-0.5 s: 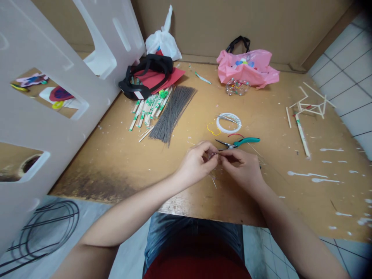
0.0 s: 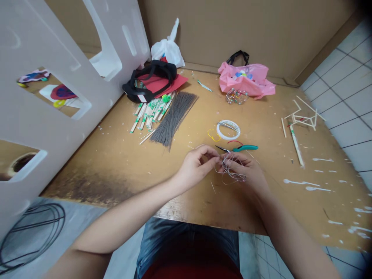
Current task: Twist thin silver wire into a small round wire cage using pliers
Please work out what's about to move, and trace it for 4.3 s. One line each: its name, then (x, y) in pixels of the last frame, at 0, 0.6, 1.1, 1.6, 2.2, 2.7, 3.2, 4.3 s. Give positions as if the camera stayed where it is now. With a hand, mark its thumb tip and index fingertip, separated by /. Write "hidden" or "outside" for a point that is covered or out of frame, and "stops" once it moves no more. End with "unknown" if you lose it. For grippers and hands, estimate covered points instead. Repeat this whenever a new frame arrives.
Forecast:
small round silver wire cage: (233, 167) (228, 174) (220, 169) (218, 170) (224, 166) (217, 163) (219, 160) (212, 155)
teal-handled needle-nose pliers: (234, 150) (234, 150) (234, 150) (234, 150) (234, 150) (234, 150) (234, 150) (257, 156)
left hand: (219, 158)/(218, 159) (220, 159)/(221, 160) (221, 164)/(223, 163) (220, 163)/(224, 161) (217, 159)/(221, 159) (217, 152)/(216, 152) (224, 157)/(225, 159) (214, 151)/(212, 155)
right hand: (224, 161)/(222, 158) (225, 162)/(225, 153) (228, 166)/(222, 162) (225, 164)/(224, 162) (230, 163)/(229, 162) (233, 174)/(231, 168) (236, 178)/(230, 172) (262, 169)/(253, 165)

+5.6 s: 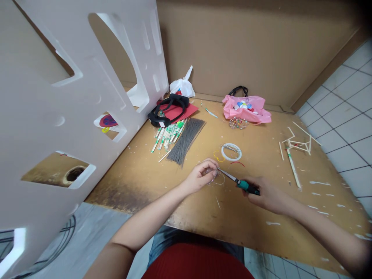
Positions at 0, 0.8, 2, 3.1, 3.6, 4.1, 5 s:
small round silver wire cage: (216, 176) (216, 174) (213, 173) (214, 177) (209, 179) stops
teal-handled needle-nose pliers: (242, 184) (240, 184) (247, 181) (250, 178) (247, 179) stops
left hand: (217, 173)/(216, 173) (217, 171)/(216, 171) (217, 179)/(215, 172) (212, 168)/(212, 180) (210, 168)/(206, 176) (211, 168)/(206, 176) (212, 165)/(207, 175)
right hand: (249, 194)/(244, 194) (246, 194)/(241, 193) (253, 187)/(250, 184) (258, 186)/(244, 175) unknown

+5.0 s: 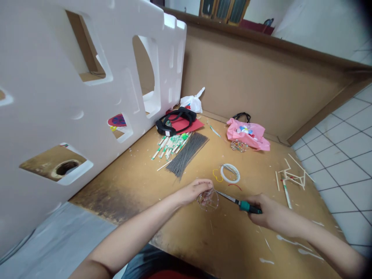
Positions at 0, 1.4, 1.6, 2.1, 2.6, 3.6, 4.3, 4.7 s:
small round silver wire cage: (208, 198) (204, 187) (210, 181) (220, 188) (222, 195) (223, 192) (220, 193) (216, 191)
teal-handled needle-nose pliers: (244, 205) (227, 198) (226, 195) (241, 187) stops
left hand: (213, 184)/(207, 193) (207, 174)/(201, 183) (207, 172)/(205, 179) (215, 182)/(216, 185) (218, 188)/(219, 189) (219, 190)/(218, 182) (223, 198)/(220, 188) (220, 190)/(220, 186)
right hand: (252, 217)/(250, 217) (228, 202)/(230, 197) (225, 200)/(227, 192) (231, 190)/(224, 181) (231, 191)/(228, 193) (230, 190)/(226, 185) (219, 197)/(223, 190) (223, 195)/(221, 186)

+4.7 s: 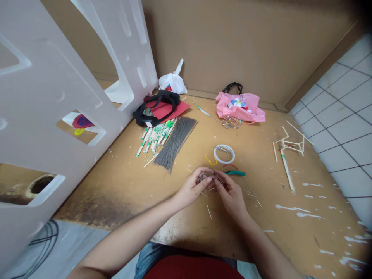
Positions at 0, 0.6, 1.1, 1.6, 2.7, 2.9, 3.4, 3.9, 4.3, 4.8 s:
small round silver wire cage: (208, 179) (210, 181) (207, 179) (209, 185) (215, 168) (212, 175) (222, 178) (224, 189) (220, 193) (220, 190)
left hand: (210, 178)/(211, 173) (205, 171)/(208, 170) (212, 181)/(208, 169) (209, 176)/(210, 175) (200, 165)/(209, 170) (208, 174)/(216, 174) (214, 185)/(221, 184) (225, 212)/(218, 172) (224, 213)/(219, 172) (222, 206)/(217, 172)
right hand: (216, 181)/(213, 172) (208, 188)/(210, 172) (213, 185)/(210, 172) (208, 192)/(206, 174) (226, 178)/(234, 162) (208, 188)/(217, 168) (223, 179)/(223, 166) (229, 172)/(215, 170) (224, 173)/(210, 172) (228, 173)/(213, 173)

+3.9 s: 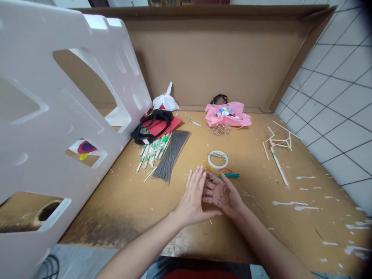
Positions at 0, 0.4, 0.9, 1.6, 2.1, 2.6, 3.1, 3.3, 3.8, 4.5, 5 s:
small round silver wire cage: (216, 190) (213, 195) (213, 192) (212, 190) (219, 185) (212, 183) (208, 183) (206, 186) (203, 196) (203, 188) (199, 182)
left hand: (220, 212)/(207, 174) (221, 214)/(209, 174) (218, 208)/(207, 175) (219, 211)/(207, 173) (210, 188)/(207, 181) (208, 188)/(209, 190) (200, 178)/(204, 185) (201, 182)/(199, 180) (202, 181)/(199, 185) (196, 175)/(195, 178) (189, 169)/(190, 173)
right hand: (220, 174)/(207, 174) (215, 176)/(203, 177) (218, 174)/(206, 177) (220, 174)/(206, 174) (232, 172)/(215, 166) (225, 172)/(214, 169) (215, 179)/(210, 180) (213, 178)/(208, 182) (210, 182)/(205, 188) (212, 180)/(207, 177) (208, 191)/(205, 178)

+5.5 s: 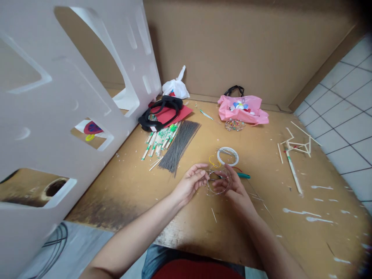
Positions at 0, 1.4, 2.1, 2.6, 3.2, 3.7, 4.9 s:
small round silver wire cage: (219, 181) (217, 183) (215, 188) (219, 188) (219, 184) (215, 183) (217, 178)
left hand: (206, 172)/(207, 167) (221, 204)/(212, 164) (206, 170)/(221, 185) (210, 175)/(213, 187) (208, 171)/(211, 183) (207, 171)/(211, 179) (210, 177)/(208, 177)
right hand: (225, 192)/(225, 165) (223, 187)/(225, 168) (221, 186)/(215, 179) (227, 178)/(217, 178) (233, 175)/(219, 175) (224, 181)/(219, 177) (226, 179)/(224, 177)

